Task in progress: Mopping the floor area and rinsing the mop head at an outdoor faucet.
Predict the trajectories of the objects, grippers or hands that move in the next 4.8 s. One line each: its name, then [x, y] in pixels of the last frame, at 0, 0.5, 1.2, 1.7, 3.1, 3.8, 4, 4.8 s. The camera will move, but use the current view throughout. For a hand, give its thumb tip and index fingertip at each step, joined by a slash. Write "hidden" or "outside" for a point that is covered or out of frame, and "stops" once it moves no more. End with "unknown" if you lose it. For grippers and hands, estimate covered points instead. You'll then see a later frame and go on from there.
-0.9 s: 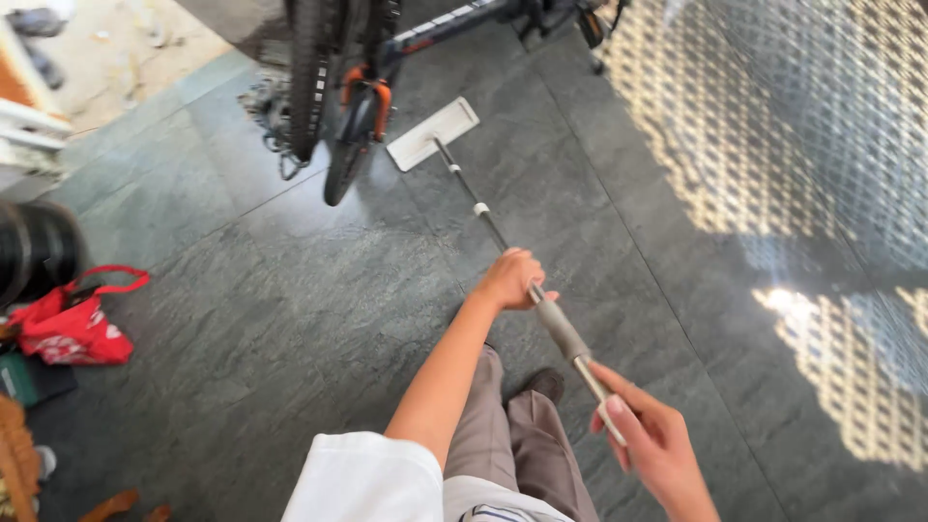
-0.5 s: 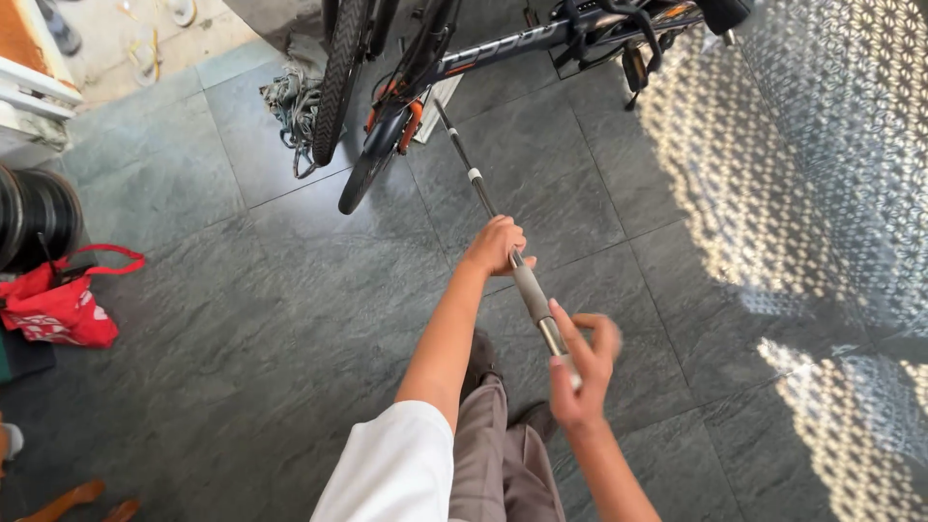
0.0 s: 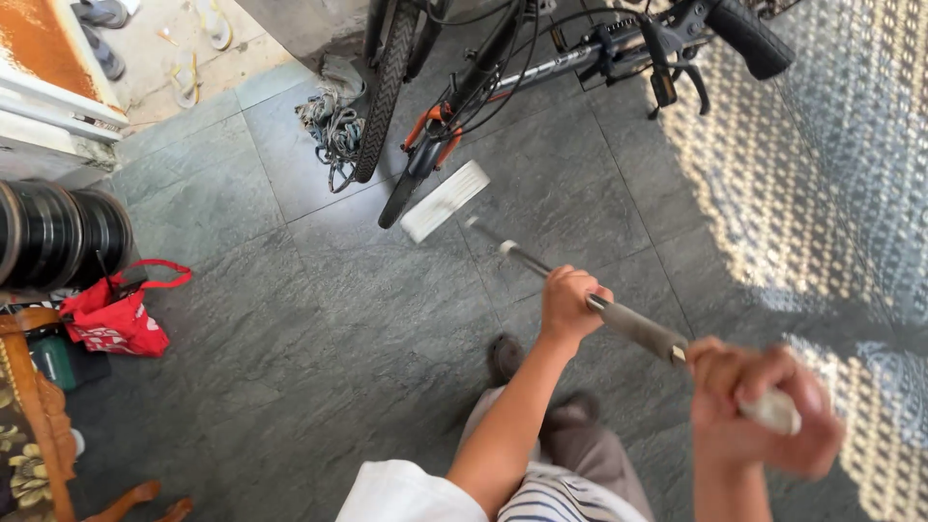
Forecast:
flat mop with metal handle and white head: [536, 267] [543, 263] [829, 158] [688, 210] [881, 220] [542, 307] [539, 314] outside
left hand: [604, 291]/[589, 304] [563, 270]/[550, 283] [818, 221]/[801, 215] [724, 243]/[705, 246] [847, 276]/[830, 276] [578, 320]/[566, 312] [582, 314]/[560, 317] [912, 356]/[904, 341]
right hand: [816, 403]/[748, 404] [779, 377]/[750, 386] outside outside outside [848, 344]/[803, 368] [772, 389]/[751, 399] outside

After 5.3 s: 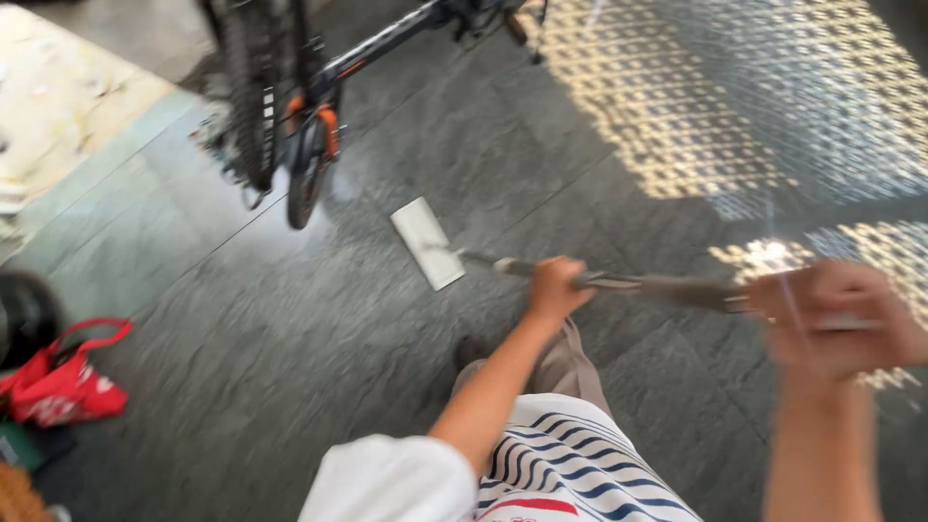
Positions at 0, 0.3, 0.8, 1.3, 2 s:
flat mop with metal handle and white head: [528, 270] [408, 337] [661, 188] [638, 129] [530, 210]
left hand: [594, 286]/[579, 283] [464, 325]/[451, 334] [701, 224]/[686, 231] [678, 162]/[664, 171] [581, 232]/[568, 233]
right hand: [848, 325]/[828, 341] [586, 384]/[584, 391] [921, 337]/[910, 358] outside [793, 199]/[777, 220]

